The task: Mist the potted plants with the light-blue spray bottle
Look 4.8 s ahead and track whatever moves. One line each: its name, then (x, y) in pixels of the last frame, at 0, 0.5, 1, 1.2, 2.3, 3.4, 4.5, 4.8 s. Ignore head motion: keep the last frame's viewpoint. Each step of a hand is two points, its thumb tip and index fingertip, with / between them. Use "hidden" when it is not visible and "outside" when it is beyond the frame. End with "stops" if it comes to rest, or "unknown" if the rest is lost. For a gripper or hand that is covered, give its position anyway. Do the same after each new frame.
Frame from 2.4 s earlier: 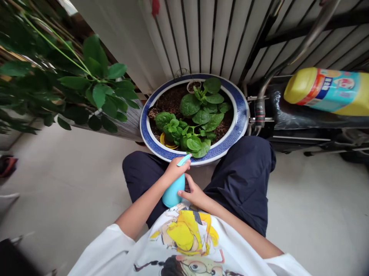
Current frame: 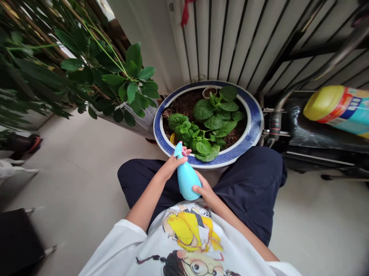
light-blue spray bottle: (187, 177) (198, 179) (203, 181) (202, 180) (213, 176) (240, 117) (228, 115) (218, 117)
left hand: (188, 157)/(185, 145) (206, 159)/(203, 150) (220, 165)/(213, 152) (219, 169)/(213, 149) (217, 188)/(210, 150) (231, 138)/(229, 129) (216, 140)/(221, 142) (212, 136)/(216, 138)
right hand: (193, 186)/(189, 170) (208, 189)/(200, 171) (214, 193)/(206, 172) (211, 191)/(207, 171) (225, 179)/(216, 170) (248, 92)/(249, 95) (234, 91)/(237, 91) (222, 95)/(223, 93)

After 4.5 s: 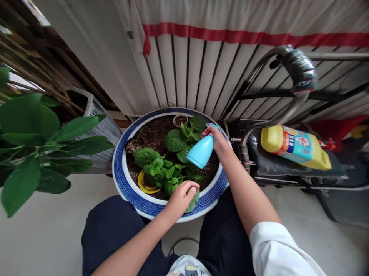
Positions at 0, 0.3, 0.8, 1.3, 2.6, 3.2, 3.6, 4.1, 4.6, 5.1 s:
light-blue spray bottle: (202, 150) (194, 157) (180, 168) (185, 169) (220, 264) (170, 275) outside outside outside outside
left hand: (195, 188)/(201, 189) (190, 184)/(195, 185) (164, 168)/(176, 167) (170, 172)/(185, 173) (195, 250)/(213, 257) (152, 248)/(174, 241) (132, 261)/(152, 237) outside/(117, 249) outside outside
right hand: (205, 126)/(208, 126) (194, 131)/(194, 127) (177, 145)/(173, 141) (180, 139)/(183, 135) (225, 220)/(224, 212) outside/(156, 237) outside unknown

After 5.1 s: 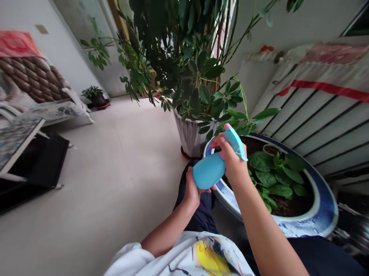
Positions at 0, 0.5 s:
right hand: (219, 137)/(215, 138) (226, 141)/(219, 142)

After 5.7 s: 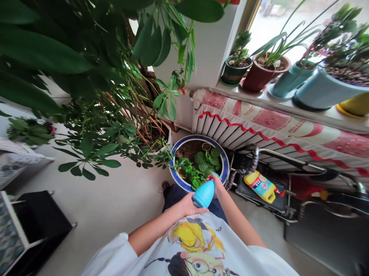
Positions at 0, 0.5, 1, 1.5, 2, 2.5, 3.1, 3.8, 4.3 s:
light-blue spray bottle: (205, 192) (213, 191) (210, 186) (206, 188) (202, 196) (94, 241) (56, 238) (68, 186) (49, 193)
left hand: (196, 191)/(203, 196) (201, 188)/(209, 194) (197, 187)/(202, 192) (195, 194)/(197, 191) (185, 206)/(184, 186) unknown
right hand: (211, 172)/(211, 177) (219, 171)/(221, 175) (214, 166)/(215, 166) (201, 170)/(202, 170) (204, 184)/(202, 176) (101, 224)/(99, 211) (5, 236)/(28, 216) (65, 166)/(72, 168) (63, 174)/(67, 176)

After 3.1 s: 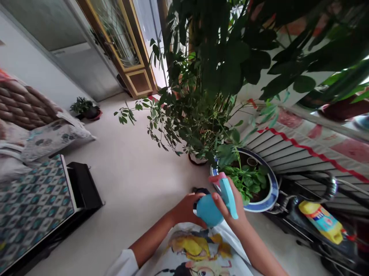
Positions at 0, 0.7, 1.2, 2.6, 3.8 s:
light-blue spray bottle: (212, 207) (190, 165) (163, 167) (150, 153) (148, 163)
left hand: (207, 233)/(207, 197) (178, 177)/(185, 166) unknown
right hand: (213, 192)/(211, 181) (198, 147)/(195, 150) (177, 153)/(176, 156) (154, 134)/(155, 137) (155, 146)/(154, 151)

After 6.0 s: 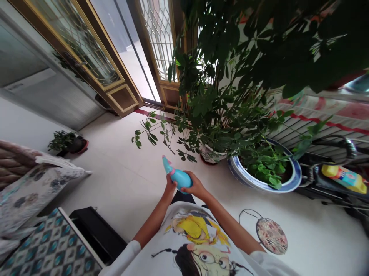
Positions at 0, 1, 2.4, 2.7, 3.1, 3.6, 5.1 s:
light-blue spray bottle: (179, 177) (172, 112) (171, 38) (171, 17) (180, 23) (208, 61) (266, 150)
left hand: (177, 176)/(172, 167) (178, 86)/(178, 91) outside outside outside outside (307, 117)/(299, 124)
right hand: (181, 189)/(184, 172) (201, 179)/(201, 171) (204, 188)/(200, 183) (205, 187)/(201, 183) (206, 187)/(202, 183) (208, 189)/(203, 186) (227, 191)/(222, 187)

